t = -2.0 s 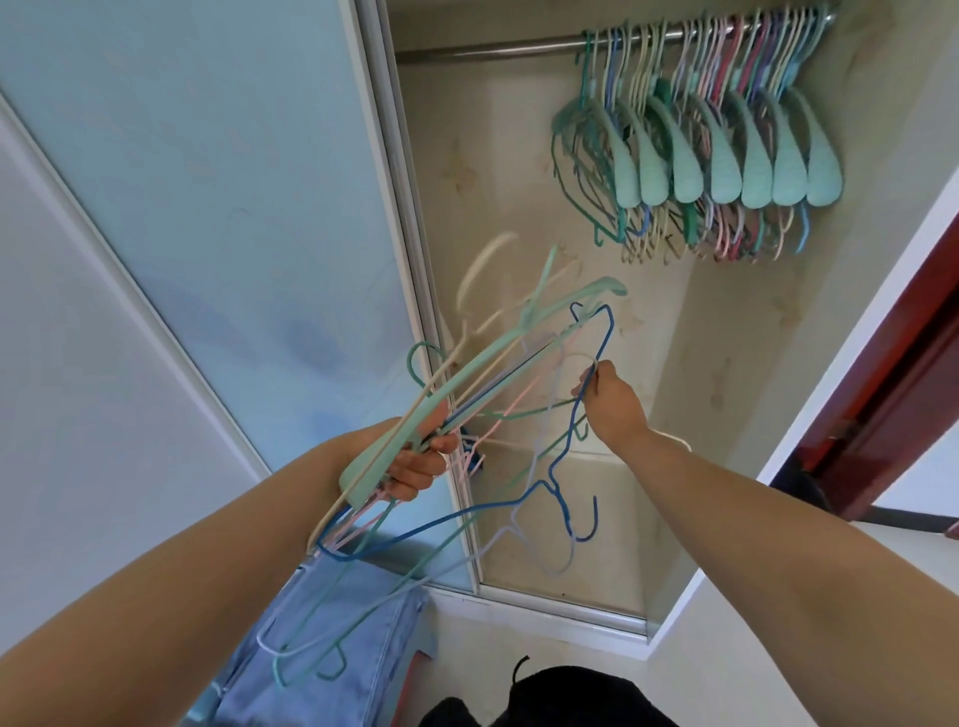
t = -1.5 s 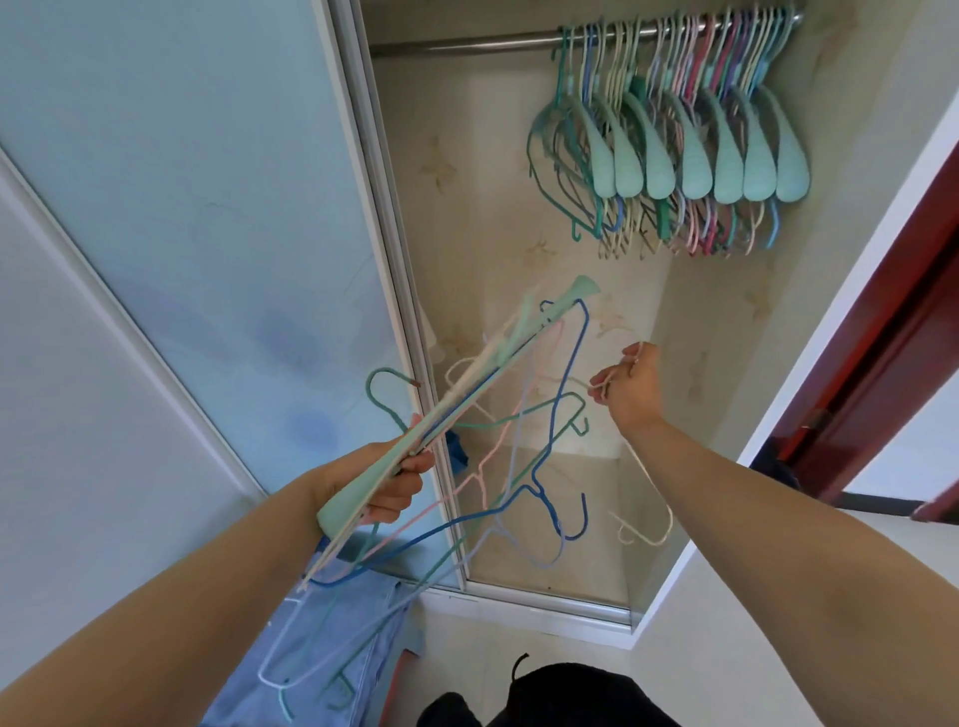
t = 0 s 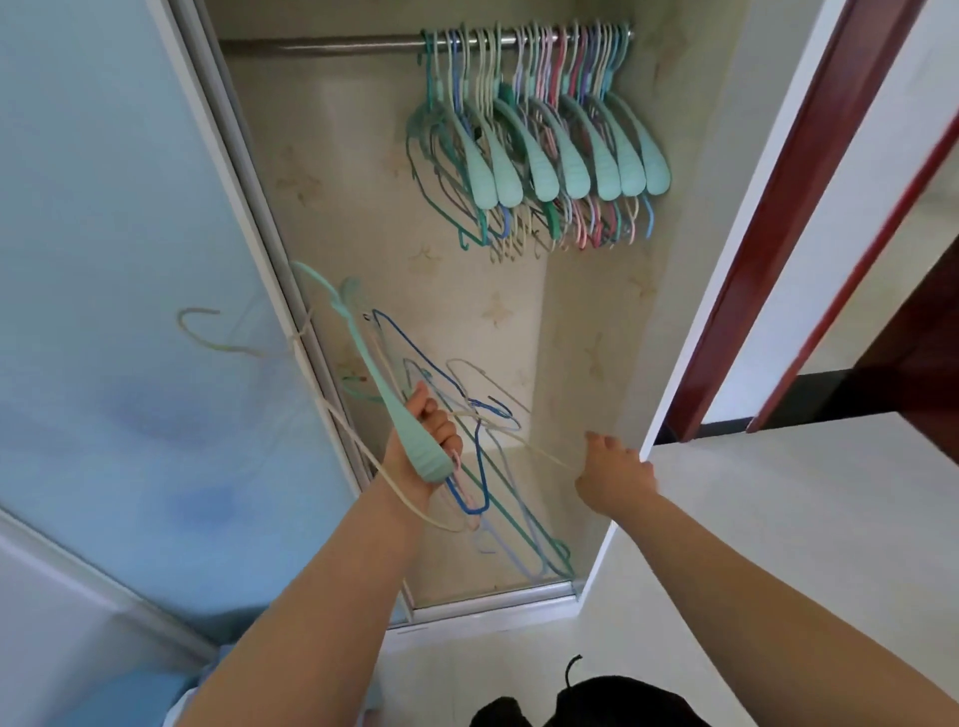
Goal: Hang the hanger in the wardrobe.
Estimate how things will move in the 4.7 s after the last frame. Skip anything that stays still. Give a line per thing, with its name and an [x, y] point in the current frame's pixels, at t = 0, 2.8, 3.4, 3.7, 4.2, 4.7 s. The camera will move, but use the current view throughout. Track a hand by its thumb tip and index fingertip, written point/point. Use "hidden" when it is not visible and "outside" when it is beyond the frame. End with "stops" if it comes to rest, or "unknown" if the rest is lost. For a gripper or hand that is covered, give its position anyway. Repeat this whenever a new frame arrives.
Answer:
white wire hanger: [517, 427] [445, 149] stops
wide mint plastic hanger: [382, 375] [380, 384] [374, 398] [407, 391] [454, 366] [481, 332]
cream wire hanger: [352, 412] [329, 424] [348, 433] [364, 427] [376, 437] [385, 422]
dark blue wire hanger: [450, 405] [445, 403] [457, 414] [472, 403] [441, 436] [451, 428]
pale lavender wire hanger: [479, 480] [468, 476] [492, 486] [504, 469] [463, 488] [455, 459]
green wire hanger: [472, 472] [451, 511] [482, 481] [465, 492] [462, 512] [485, 501]
small pink hanger: [435, 442] [408, 449] [412, 438] [393, 455] [378, 453] [395, 436]
left hand: [429, 388]/[414, 417] [418, 424]/[437, 409] [434, 404]/[440, 416] [442, 414]/[455, 420] [448, 406]/[468, 405] [458, 408]/[472, 415]
right hand: [590, 473]/[591, 437] [483, 404]/[482, 407] [476, 462]/[496, 437] [517, 430]/[515, 419] [465, 398]/[471, 433] [521, 383]/[515, 389]

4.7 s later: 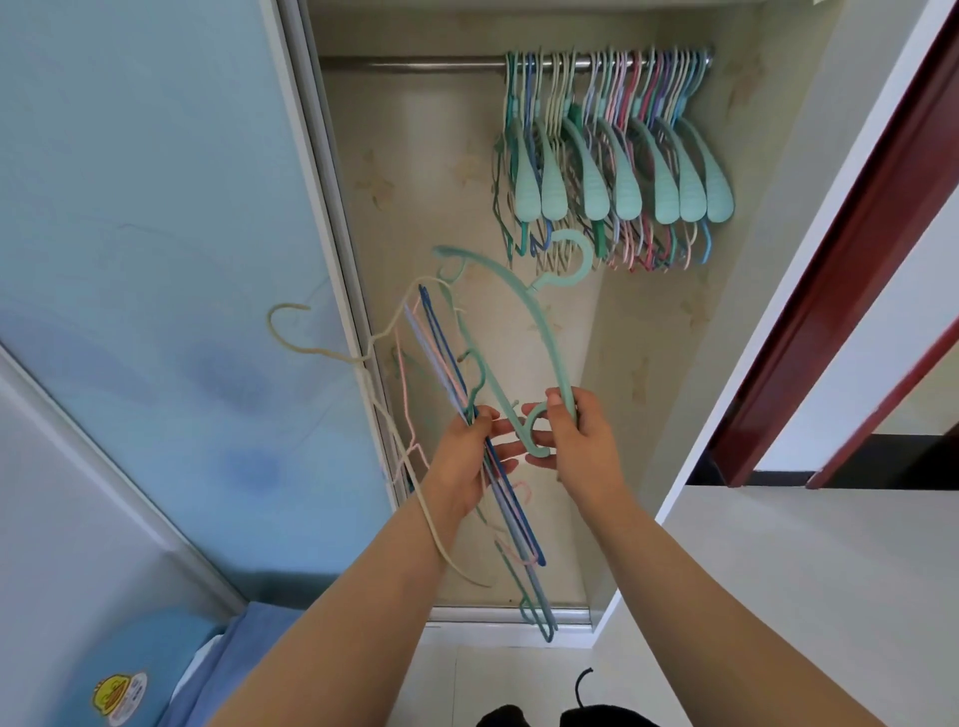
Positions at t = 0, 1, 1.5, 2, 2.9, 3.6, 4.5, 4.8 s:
wide mint plastic hanger: [517, 337] [511, 354] [482, 337] [477, 159] [495, 153] [510, 159] stops
cream wire hanger: [420, 412] [388, 424] [389, 399] [393, 394] [406, 391] [461, 390] [524, 216] [499, 176]
dark blue wire hanger: [479, 427] [448, 435] [447, 417] [438, 416] [453, 410] [488, 401] [487, 361] [443, 317]
pale lavender wire hanger: [479, 457] [459, 485] [456, 468] [434, 444] [454, 446] [501, 443] [496, 398] [437, 359]
green wire hanger: [503, 502] [467, 506] [465, 489] [440, 470] [465, 478] [495, 474] [491, 426] [443, 385]
small pink hanger: [427, 427] [419, 429] [412, 412] [390, 406] [399, 413] [427, 411] [474, 384] [421, 339]
left hand: [489, 409]/[502, 417] [442, 409]/[454, 415] [442, 393]/[459, 394] [443, 397]/[453, 405] [456, 391]/[468, 401] [492, 394]/[489, 390] [474, 349]/[481, 345] [444, 300]/[456, 293]
right hand: [551, 393]/[544, 397] [538, 393]/[532, 401] [496, 378]/[515, 385] [477, 165]/[483, 166] [462, 140]/[474, 145] [455, 411]/[480, 384] [573, 264]/[574, 259] [530, 184]/[526, 159]

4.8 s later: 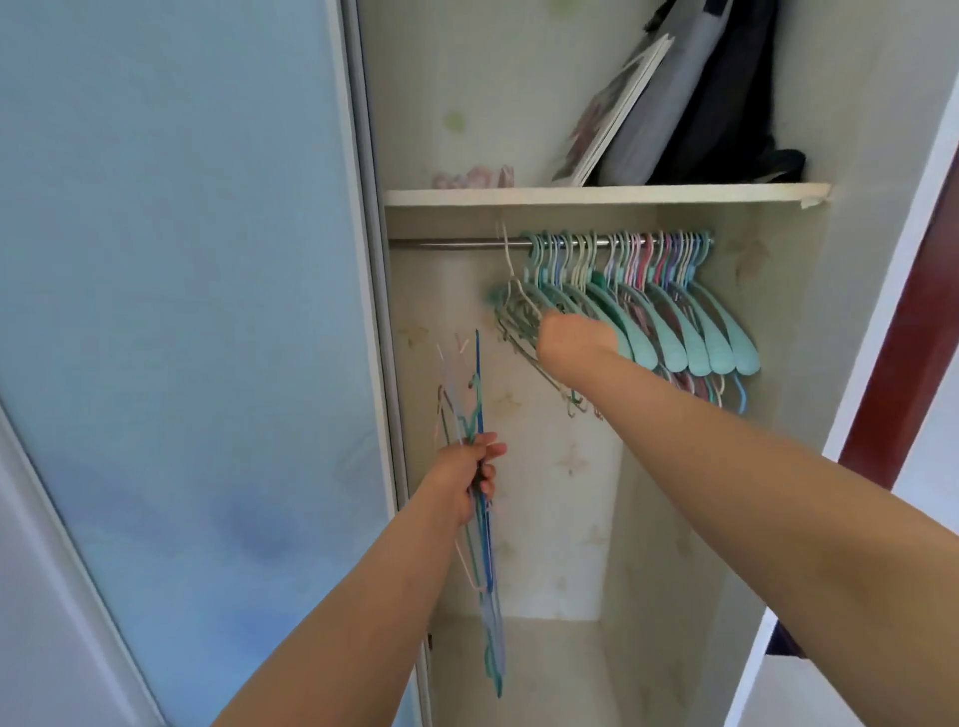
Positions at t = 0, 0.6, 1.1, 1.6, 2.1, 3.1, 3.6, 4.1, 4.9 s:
dark blue wire hanger: [482, 465] [475, 465] [490, 479] [529, 502] [578, 494] [529, 494] [492, 338] [522, 334] [524, 333]
pale lavender wire hanger: [477, 510] [460, 501] [494, 527] [520, 554] [495, 574] [444, 569] [449, 517] [453, 483] [523, 527]
green wire hanger: [482, 540] [447, 542] [483, 533] [498, 587] [487, 581] [448, 585] [454, 531] [454, 497] [483, 573]
small pink hanger: [460, 487] [443, 450] [473, 516] [478, 540] [467, 518] [440, 525] [443, 469] [443, 436] [477, 515]
left hand: [484, 448]/[496, 441] [448, 455]/[455, 455] [468, 473]/[476, 476] [485, 511]/[494, 520] [466, 514]/[477, 524] [443, 520]/[452, 515] [448, 463]/[458, 457] [441, 442]/[455, 429] [479, 496]/[489, 489]
right hand: [566, 342]/[560, 320] [543, 375]/[566, 362] [516, 571]/[512, 587] [589, 588]/[563, 592] [633, 585]/[610, 566] [546, 524]/[546, 536] [539, 394]/[533, 365] [553, 387]/[563, 364] [584, 576]/[559, 588]

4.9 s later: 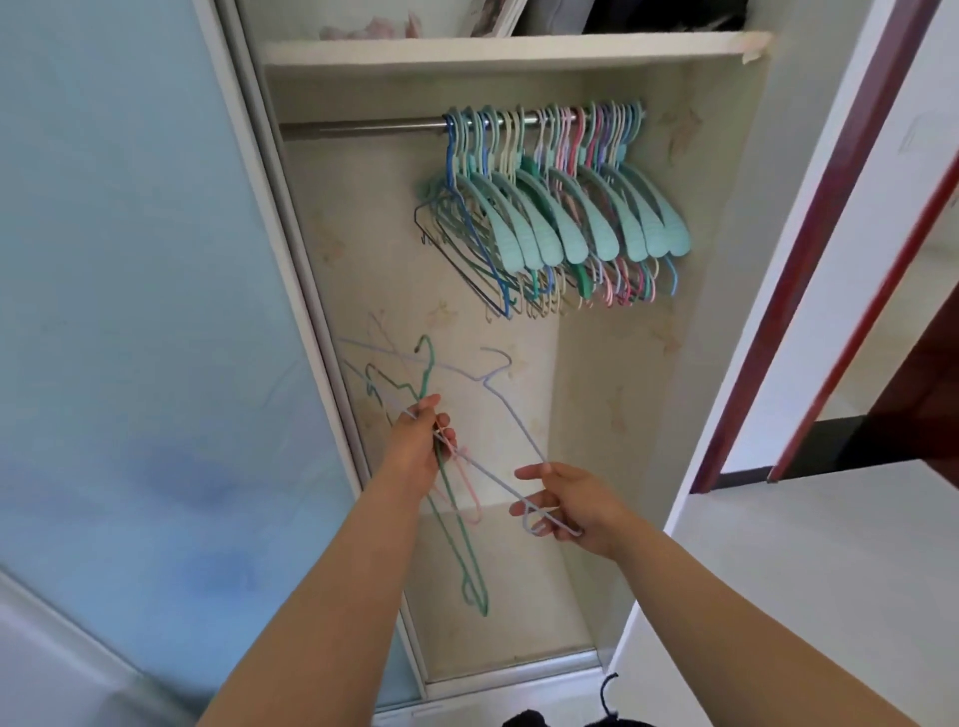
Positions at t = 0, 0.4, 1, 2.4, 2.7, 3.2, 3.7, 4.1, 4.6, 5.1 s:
pale lavender wire hanger: [479, 432] [521, 478] [534, 519] [572, 504] [586, 529] [429, 405] [417, 245] [434, 274] [439, 222] [444, 233]
green wire hanger: [445, 480] [494, 517] [503, 556] [452, 592] [454, 584] [427, 507] [423, 419] [410, 376] [409, 372] [422, 408]
small pink hanger: [432, 427] [485, 468] [505, 500] [435, 517] [434, 524] [416, 478] [394, 378] [388, 361] [387, 361] [397, 390]
left hand: [431, 409]/[441, 400] [489, 450]/[489, 452] [500, 476]/[511, 474] [470, 531]/[470, 533] [469, 531]/[468, 536] [436, 451]/[438, 452] [424, 357]/[427, 356] [390, 317]/[390, 321] [392, 318]/[394, 314] [407, 347]/[411, 347]
right hand: [542, 466]/[520, 480] [593, 512]/[565, 523] [542, 555]/[561, 541] [584, 571]/[615, 528] [617, 546]/[620, 555] [471, 411]/[449, 391] [448, 246]/[434, 252] [477, 266]/[462, 257] [459, 206]/[455, 206] [474, 302]/[474, 273]

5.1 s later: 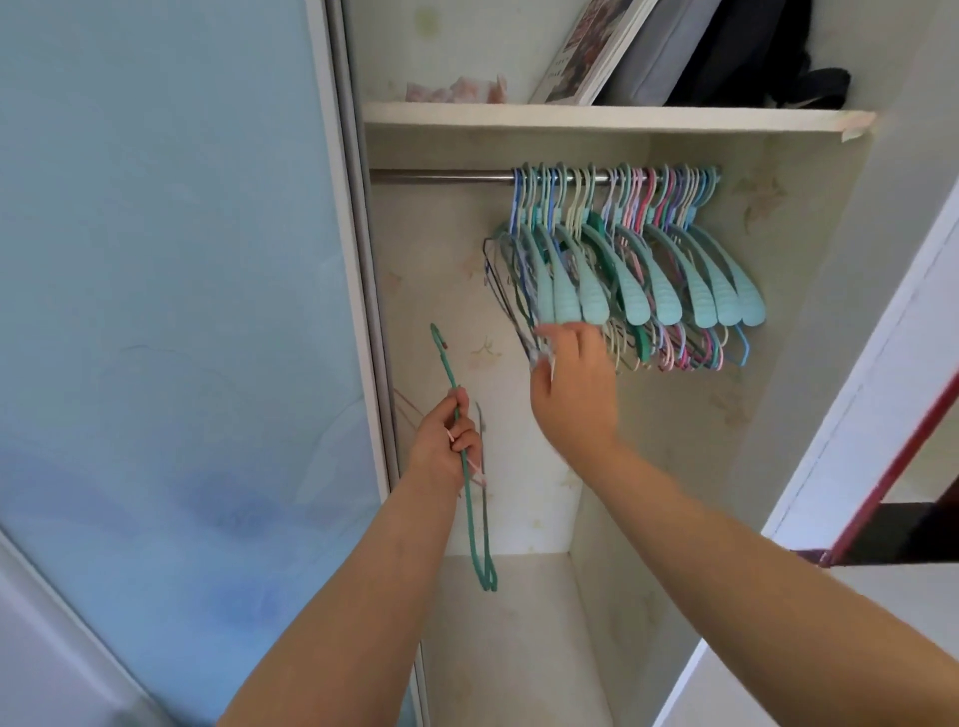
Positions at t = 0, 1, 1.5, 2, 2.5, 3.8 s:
green wire hanger: [466, 457] [508, 382] [510, 272] [508, 291] [510, 282] [510, 282]
small pink hanger: [445, 438] [444, 461] [433, 393] [459, 457] [460, 548] [472, 267]
left hand: [459, 395]/[464, 395] [442, 443]/[467, 453] [438, 399]/[457, 392] [431, 443]/[455, 437] [440, 522]/[443, 540] [439, 421]/[447, 433]
right hand: [536, 359]/[539, 329] [535, 395]/[532, 431] [522, 246]/[514, 280] [564, 312]/[586, 309] [490, 532]/[497, 622] [480, 288]/[486, 288]

